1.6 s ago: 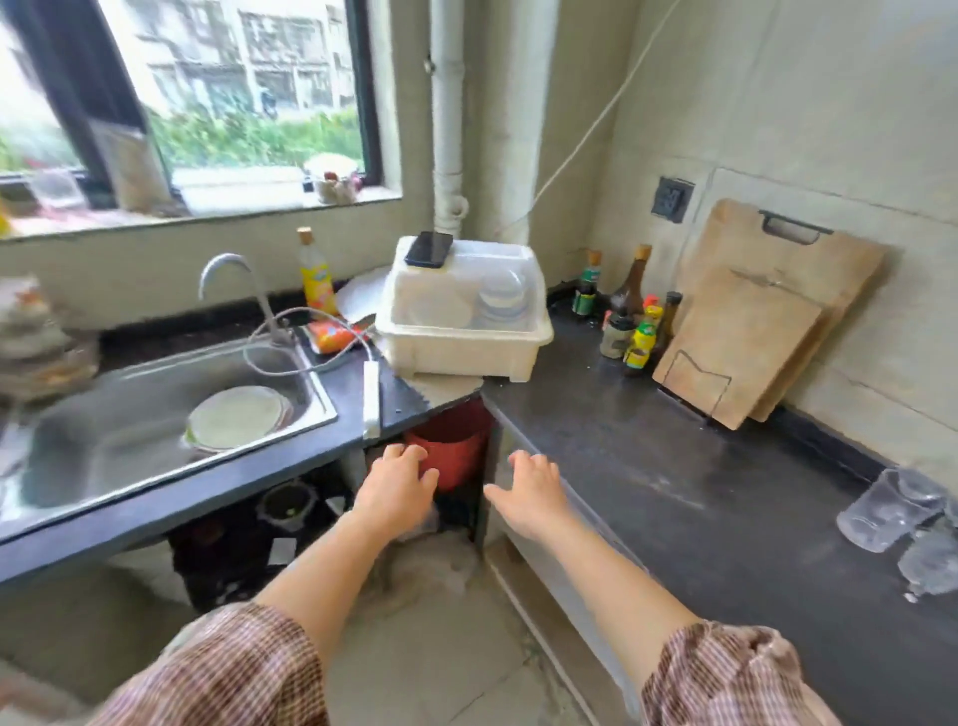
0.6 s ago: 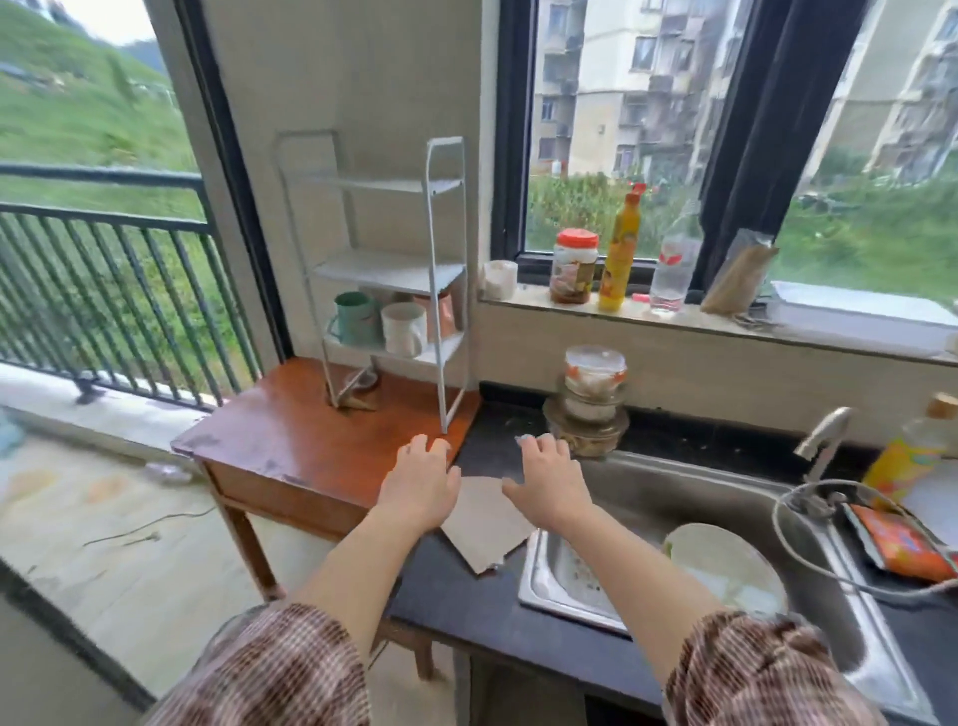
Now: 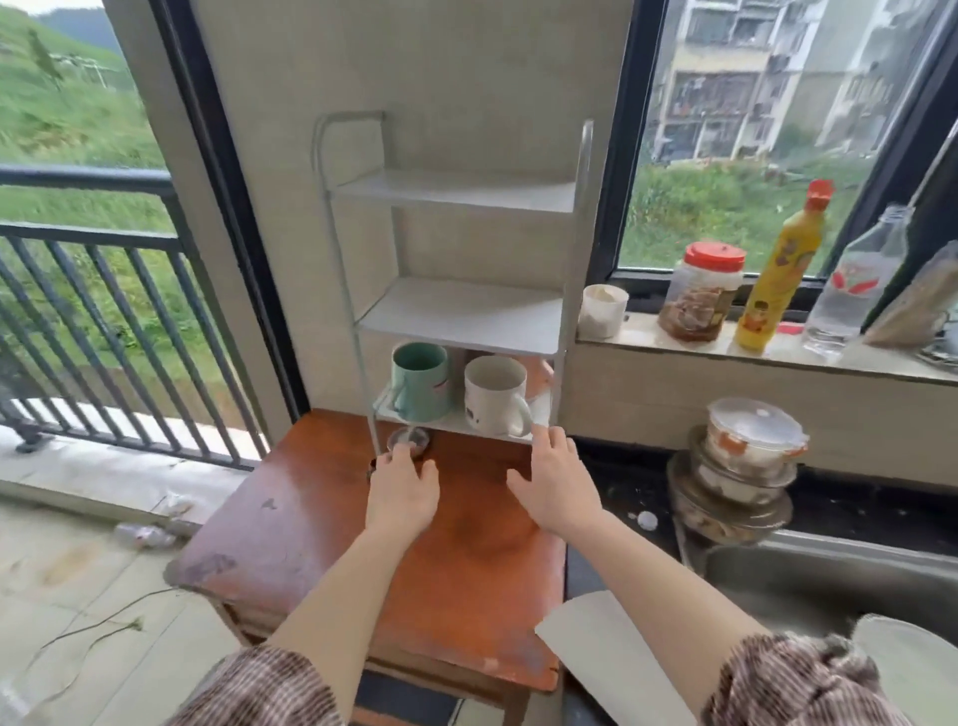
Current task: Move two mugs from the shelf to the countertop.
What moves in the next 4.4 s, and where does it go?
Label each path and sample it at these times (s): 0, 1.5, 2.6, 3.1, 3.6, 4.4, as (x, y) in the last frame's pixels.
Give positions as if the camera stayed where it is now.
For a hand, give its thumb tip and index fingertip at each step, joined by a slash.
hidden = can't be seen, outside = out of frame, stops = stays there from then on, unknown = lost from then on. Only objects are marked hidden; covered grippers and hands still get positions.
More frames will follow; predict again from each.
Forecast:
mint green mug: (421, 380) (421, 400) outside hidden hidden hidden
white mug with printed pattern: (495, 394) (500, 418) outside hidden hidden hidden
left hand: (428, 458)/(414, 447) (408, 382)/(401, 403) outside unknown
right hand: (512, 463)/(531, 426) (513, 416)/(523, 428) outside unknown

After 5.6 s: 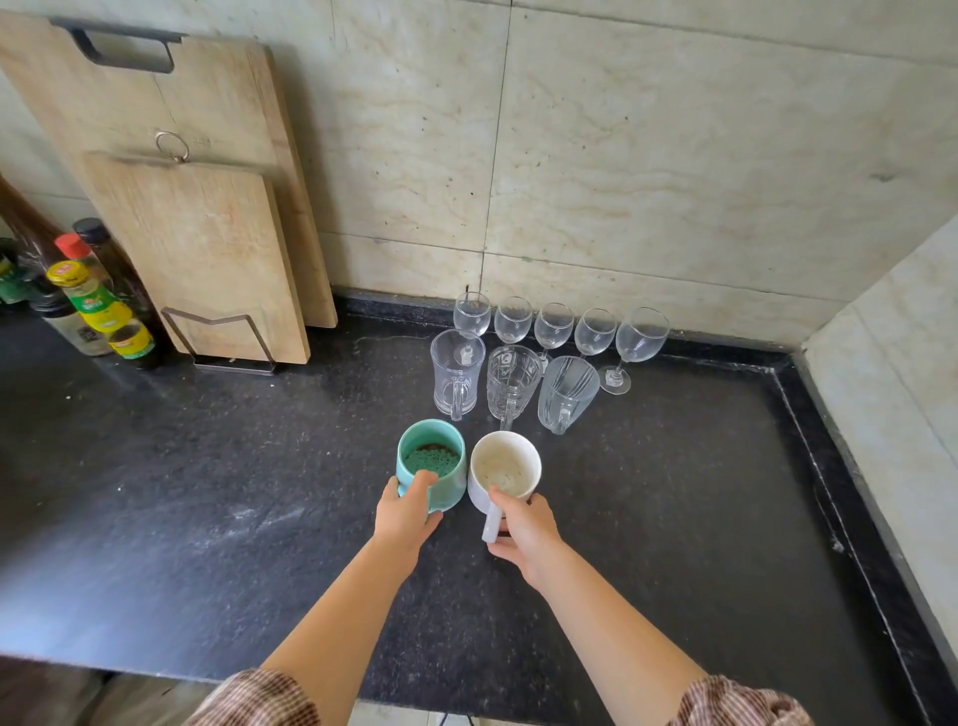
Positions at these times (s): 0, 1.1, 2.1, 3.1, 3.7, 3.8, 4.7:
left hand: (432, 477)/(425, 475) (79, 655)/(101, 642) unknown
right hand: (488, 490)/(511, 497) (204, 624)/(238, 552) unknown

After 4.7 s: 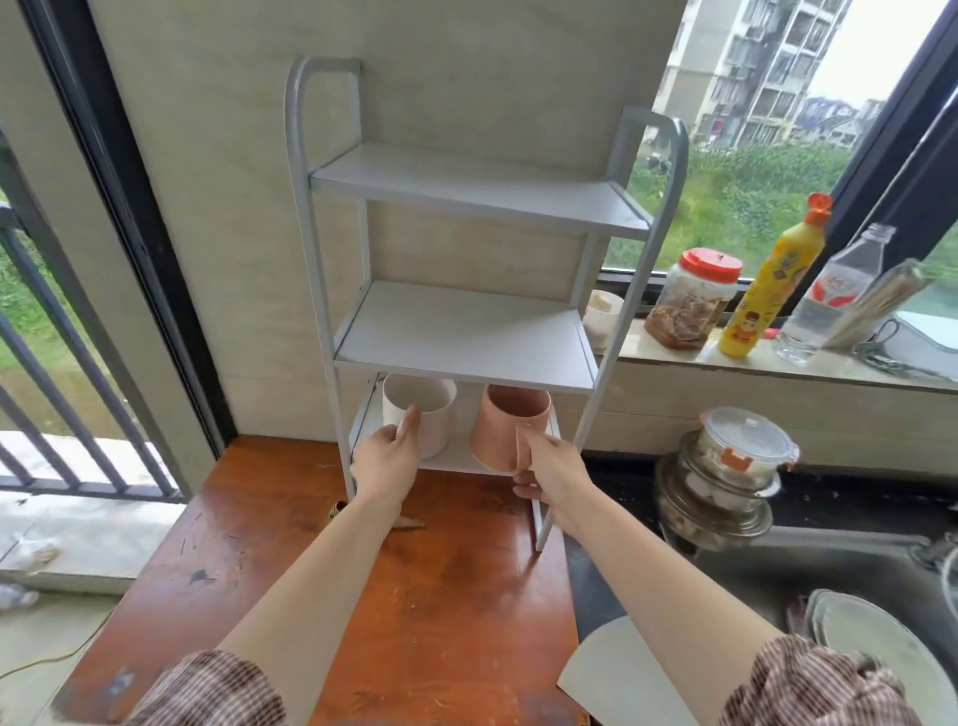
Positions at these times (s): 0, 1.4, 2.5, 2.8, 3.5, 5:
plain white mug: (419, 413) outside hidden hidden hidden hidden
salmon pink mug: (509, 427) outside hidden hidden hidden hidden
left hand: (412, 403)/(410, 443) outside unknown
right hand: (523, 429)/(515, 440) outside unknown

